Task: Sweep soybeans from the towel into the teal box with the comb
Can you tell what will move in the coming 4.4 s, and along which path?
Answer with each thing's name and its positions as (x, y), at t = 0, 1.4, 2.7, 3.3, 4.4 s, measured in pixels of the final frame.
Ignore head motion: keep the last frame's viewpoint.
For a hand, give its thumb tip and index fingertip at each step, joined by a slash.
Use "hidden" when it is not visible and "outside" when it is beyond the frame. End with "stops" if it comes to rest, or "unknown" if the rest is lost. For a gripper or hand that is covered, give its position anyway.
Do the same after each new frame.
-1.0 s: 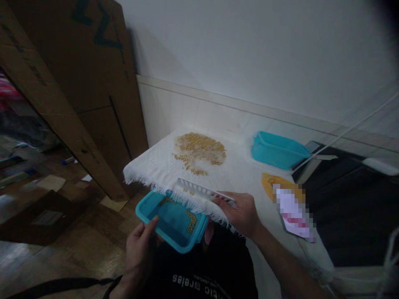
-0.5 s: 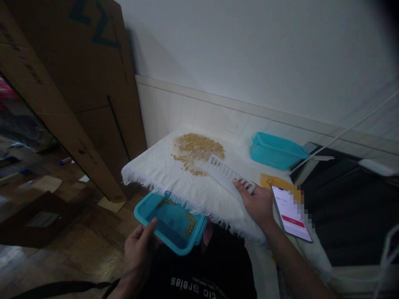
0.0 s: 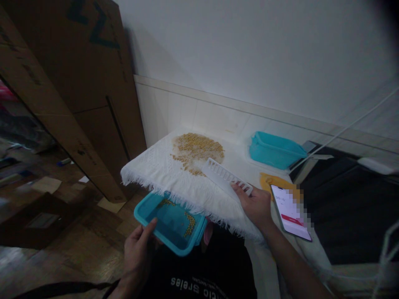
white plastic comb: (224, 179) (225, 185) (221, 185) (217, 184) (211, 194)
right hand: (234, 184)/(233, 188) (233, 191)/(233, 200) (229, 186)/(226, 190) (226, 184)/(223, 184) (221, 195)/(218, 199)

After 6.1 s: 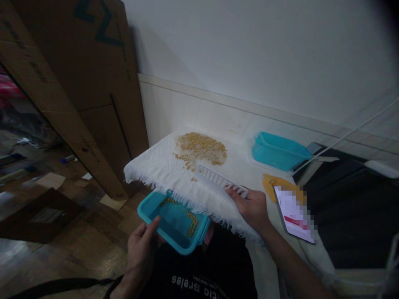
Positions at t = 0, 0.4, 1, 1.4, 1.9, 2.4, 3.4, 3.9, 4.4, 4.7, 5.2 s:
white plastic comb: (220, 184) (213, 183) (208, 196) (222, 176) (219, 177) (218, 178) (215, 181) (210, 183) (206, 189) (203, 189) (202, 191)
right hand: (228, 189)/(228, 198) (222, 187)/(220, 193) (218, 199)/(214, 202) (229, 182)/(228, 186) (226, 184)/(229, 194) (226, 186)/(230, 198) (222, 187)/(226, 200) (218, 190)/(215, 192) (215, 194)/(210, 193) (211, 192)/(206, 190) (213, 193)/(210, 192)

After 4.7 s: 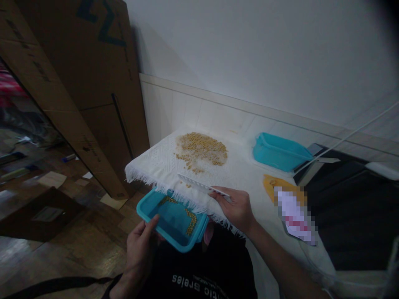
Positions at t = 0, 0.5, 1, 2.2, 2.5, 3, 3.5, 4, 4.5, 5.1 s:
teal plastic box: (172, 219) (171, 218) (171, 219) (176, 222) (178, 223) stops
white plastic comb: (204, 189) (203, 191) (211, 166) (227, 159) (232, 157) (225, 157) (222, 159) (221, 160) (218, 163) (236, 176)
right hand: (212, 192)/(207, 190) (214, 194)/(211, 193) (217, 166)/(218, 170) (236, 156)/(235, 160) (239, 155)/(239, 160) (232, 159)/(233, 165) (230, 160)/(231, 167) (228, 161)/(229, 167) (226, 163)/(227, 169) (246, 179)/(248, 188)

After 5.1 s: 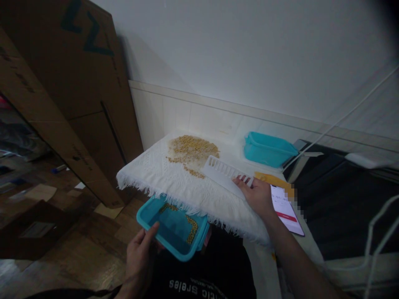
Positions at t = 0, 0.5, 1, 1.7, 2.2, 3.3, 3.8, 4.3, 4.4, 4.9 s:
white plastic comb: (226, 175) (227, 178) (227, 180) (224, 181) (221, 182) (204, 198) (223, 176) (222, 180) (220, 180) (218, 179)
right hand: (234, 178)/(238, 186) (236, 182)/(239, 191) (236, 184)/(238, 191) (232, 185)/(235, 193) (228, 187)/(228, 193) (214, 200)/(210, 201) (231, 181)/(232, 187) (230, 185)/(231, 189) (229, 185)/(230, 190) (226, 183)/(227, 188)

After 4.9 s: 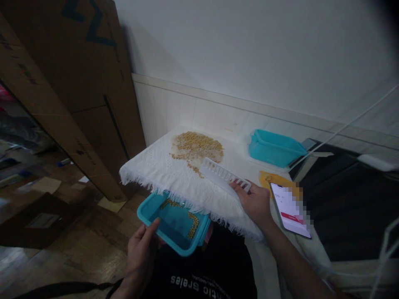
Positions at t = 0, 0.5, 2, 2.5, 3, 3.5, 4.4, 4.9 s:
white plastic comb: (224, 177) (223, 179) (212, 187) (206, 199) (222, 173) (219, 176) (221, 182) (216, 184)
right hand: (232, 182)/(232, 187) (231, 185)/(231, 189) (223, 190)/(221, 194) (218, 199)/(214, 203) (230, 180)/(230, 184) (227, 183)/(227, 187) (229, 190)/(228, 192) (225, 189)/(224, 194)

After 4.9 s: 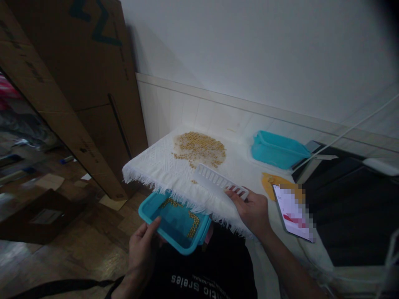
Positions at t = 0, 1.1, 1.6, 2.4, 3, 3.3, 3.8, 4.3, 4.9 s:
teal plastic box: (175, 221) (173, 219) (172, 219) (171, 219) (171, 219) (172, 218) (169, 216) stops
white plastic comb: (219, 184) (210, 192) (217, 175) (217, 175) (216, 179) (215, 179) (208, 182) (204, 195) (216, 170)
left hand: (161, 218)/(159, 232) (158, 216)/(157, 228) (158, 216)/(155, 229) (158, 217)/(157, 226) (158, 216)/(156, 226) (158, 216)/(156, 228) (156, 215)/(154, 227) stops
right hand: (228, 189)/(227, 194) (218, 194)/(215, 194) (225, 182)/(225, 187) (225, 181)/(226, 185) (223, 185)/(223, 190) (222, 185)/(222, 190) (217, 185)/(215, 186) (214, 197)/(210, 198) (223, 176)/(225, 180)

